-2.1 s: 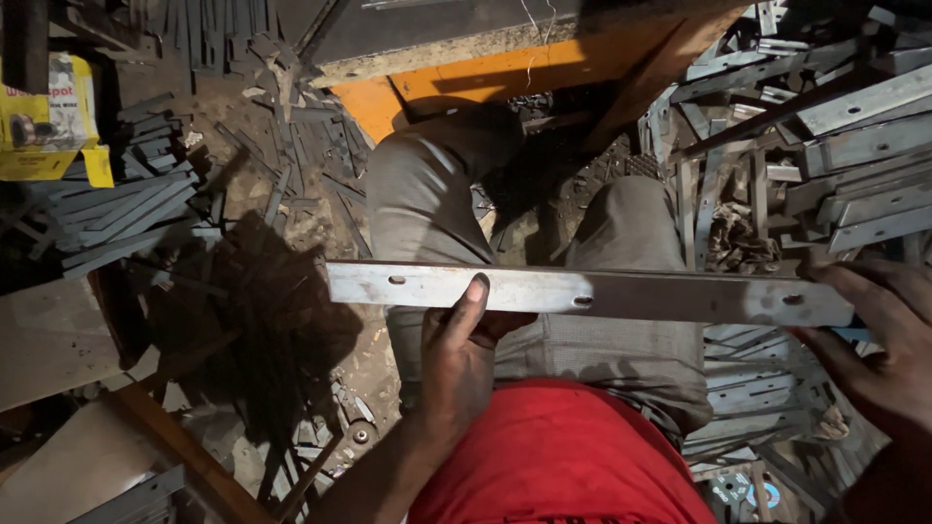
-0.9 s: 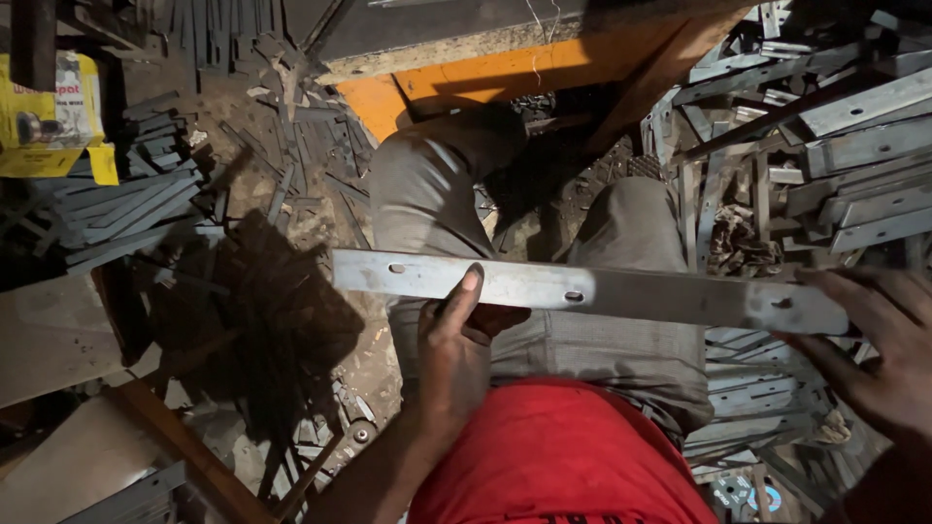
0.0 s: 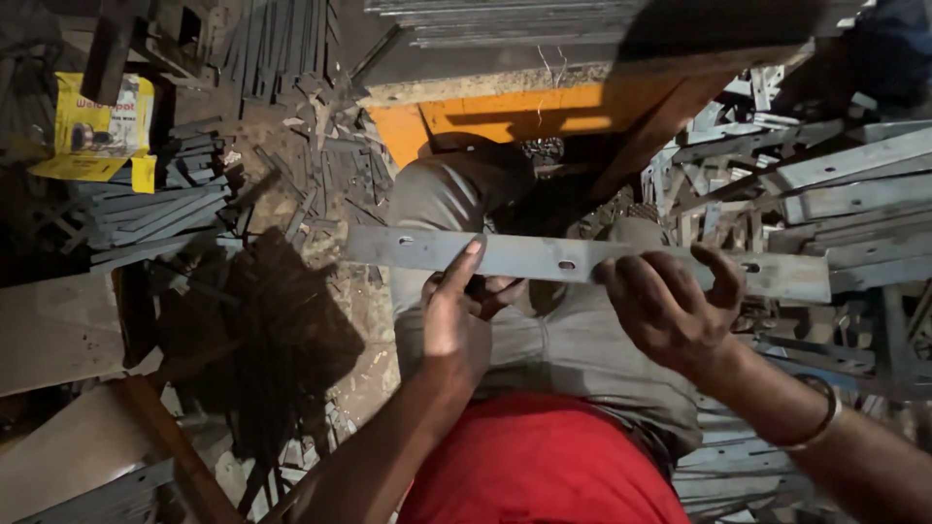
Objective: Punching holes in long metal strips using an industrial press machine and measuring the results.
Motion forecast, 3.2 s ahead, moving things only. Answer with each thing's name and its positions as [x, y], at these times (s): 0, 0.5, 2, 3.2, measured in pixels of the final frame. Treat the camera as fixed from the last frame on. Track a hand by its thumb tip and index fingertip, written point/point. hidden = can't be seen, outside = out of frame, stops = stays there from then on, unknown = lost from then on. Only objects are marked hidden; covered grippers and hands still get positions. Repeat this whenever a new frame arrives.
bunch of slotted metal strips: [585, 262] [534, 261] [535, 262] [851, 213]
left hand: [475, 252]/[480, 255] [484, 292]/[477, 249] [472, 275]/[484, 265] [622, 266]/[631, 258]
right hand: [612, 272]/[609, 260] [611, 277]/[617, 258] [605, 300]/[597, 279] [832, 249]/[831, 227]

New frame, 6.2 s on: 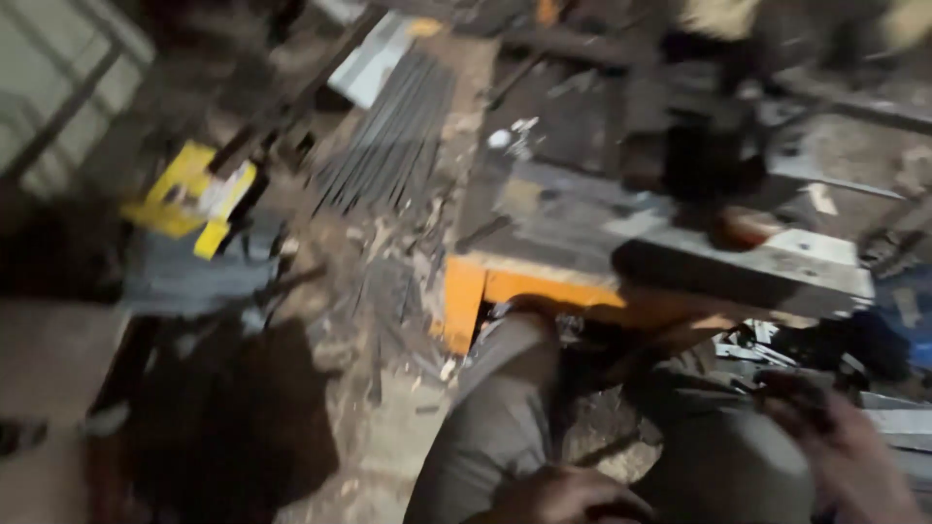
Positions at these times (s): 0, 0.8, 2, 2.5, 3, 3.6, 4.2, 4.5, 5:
orange tape measure: [743, 229] [743, 229] [887, 226] [695, 73] [715, 21] stops
long slotted metal strip: [830, 214] [830, 214] [830, 214] [830, 214] [814, 218] [761, 212] [731, 114] [690, 75] [669, 71]
left hand: [626, 523]/[631, 501] [615, 26]/[602, 21] outside outside outside outside outside outside outside
right hand: [798, 408]/[799, 380] [804, 390]/[834, 345] [888, 226]/[928, 191] [687, 86]/[711, 57] [889, 287]/[913, 224] [918, 289]/outside [696, 188]/[692, 186] [645, 116]/[647, 111] [614, 113]/[635, 96]

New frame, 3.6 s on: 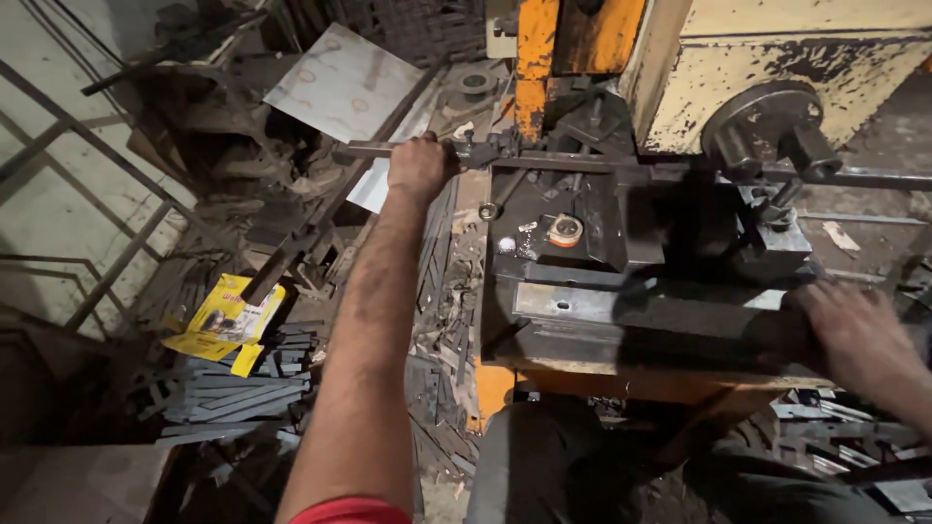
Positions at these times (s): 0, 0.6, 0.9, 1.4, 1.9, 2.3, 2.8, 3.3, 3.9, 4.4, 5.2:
long slotted metal strip: [673, 311] [608, 264] [562, 254] [543, 258] [541, 229] [550, 267] [541, 267] [541, 266] [548, 276] [524, 269] [664, 248]
left hand: [462, 170]/[439, 154] [462, 168]/[446, 150] [457, 169]/[440, 147] [459, 168]/[440, 146] [458, 170]/[439, 147] [456, 168]/[440, 145] [454, 170]/[436, 147] [450, 166]/[431, 146] [440, 162]/[433, 145] [445, 165]/[430, 146] [558, 193]/[597, 211]
right hand: [825, 345]/[806, 286] [608, 325]/[606, 320] [541, 287]/[542, 278] [514, 294]/[527, 271] [528, 248]/[532, 232] [521, 286]/[541, 263] [522, 300]/[517, 295] [523, 299]/[515, 288] [509, 296]/[524, 270] [507, 313]/[504, 300] [788, 320]/[765, 260]

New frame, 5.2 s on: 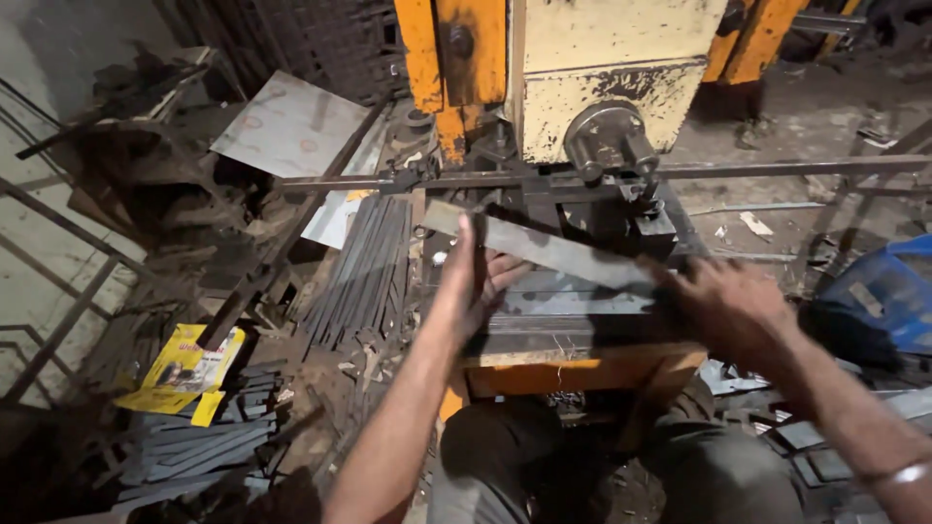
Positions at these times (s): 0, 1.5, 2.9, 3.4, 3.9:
long slotted metal strip: [568, 258] [574, 183] stops
left hand: [462, 219]/[502, 231] [494, 184]/[500, 190] [486, 186]/[488, 193] [490, 184]/[493, 191] [495, 173]/[507, 186]
right hand: [671, 308]/[647, 259] [668, 186]/[679, 167] [664, 184]/[669, 168] [669, 186]/[675, 164] [698, 237]/[719, 188]

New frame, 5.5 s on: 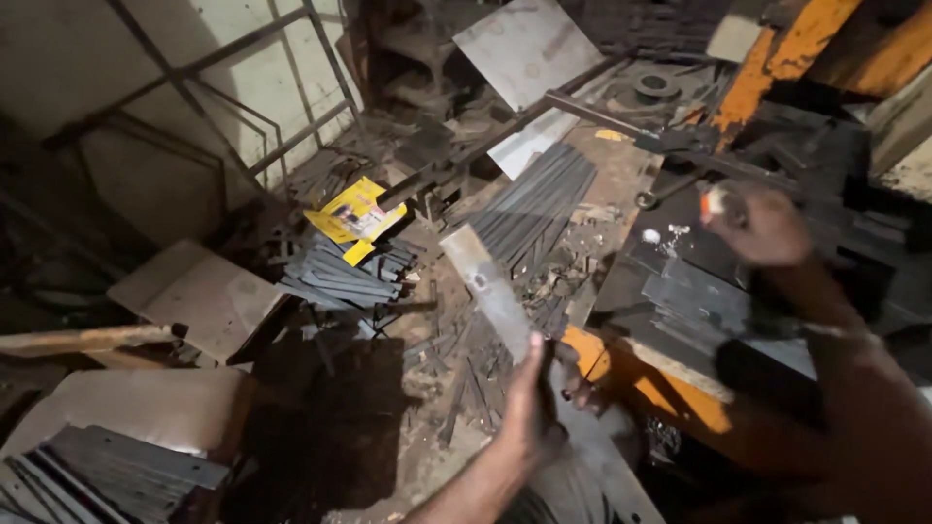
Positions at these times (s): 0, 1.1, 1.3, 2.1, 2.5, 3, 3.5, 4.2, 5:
orange tape measure: [721, 207] hidden hidden outside outside outside outside outside outside
long slotted metal strip: [550, 378] [662, 390] [707, 424] [706, 419] [706, 415] [743, 439] [745, 441] [751, 442] [755, 446]
left hand: [521, 336]/[563, 358] [618, 350]/[691, 378] [655, 386]/[744, 411] [660, 394]/[719, 381] [643, 379]/[705, 375] [646, 391]/[764, 406] [643, 395]/[763, 402] [648, 395]/[774, 410] [652, 398]/[779, 411]

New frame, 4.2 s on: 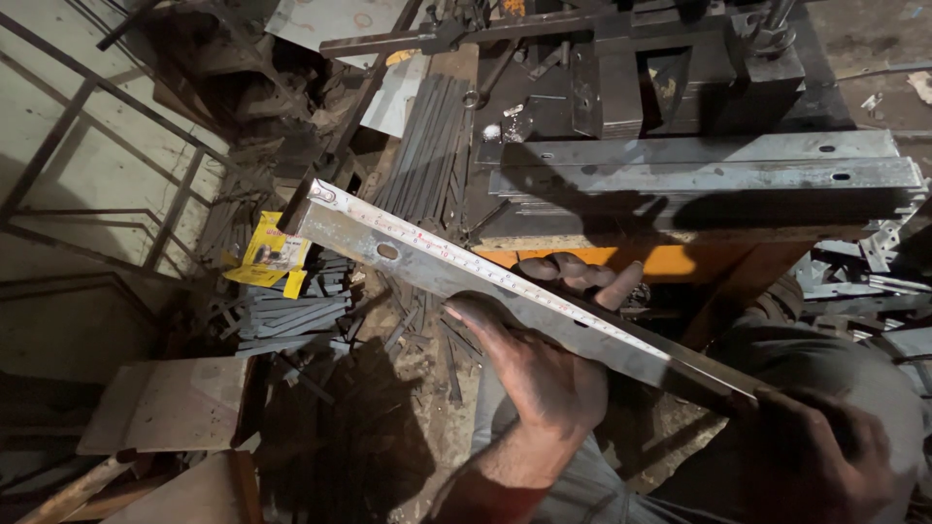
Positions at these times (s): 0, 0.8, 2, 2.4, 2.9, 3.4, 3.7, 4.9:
orange tape measure: [778, 409] [780, 410] [780, 412] [781, 413] [771, 408] [727, 412] [635, 399] [722, 363]
long slotted metal strip: [539, 310] [541, 312] [542, 314] [542, 315] [534, 312] [510, 302] [519, 327] [511, 316]
left hand: [445, 317]/[541, 272] [448, 318]/[543, 272] [447, 321]/[541, 275] [447, 318]/[542, 281] [442, 316]/[531, 279] [430, 310]/[503, 277] [443, 346]/[504, 275] [462, 320]/[525, 289]
right hand: [781, 430]/[802, 411] [764, 431]/[796, 405] [760, 425]/[785, 400] [760, 423]/[784, 409] [745, 405]/[769, 391] [728, 395]/[719, 383] [642, 350]/[628, 345] [668, 334]/[662, 311]

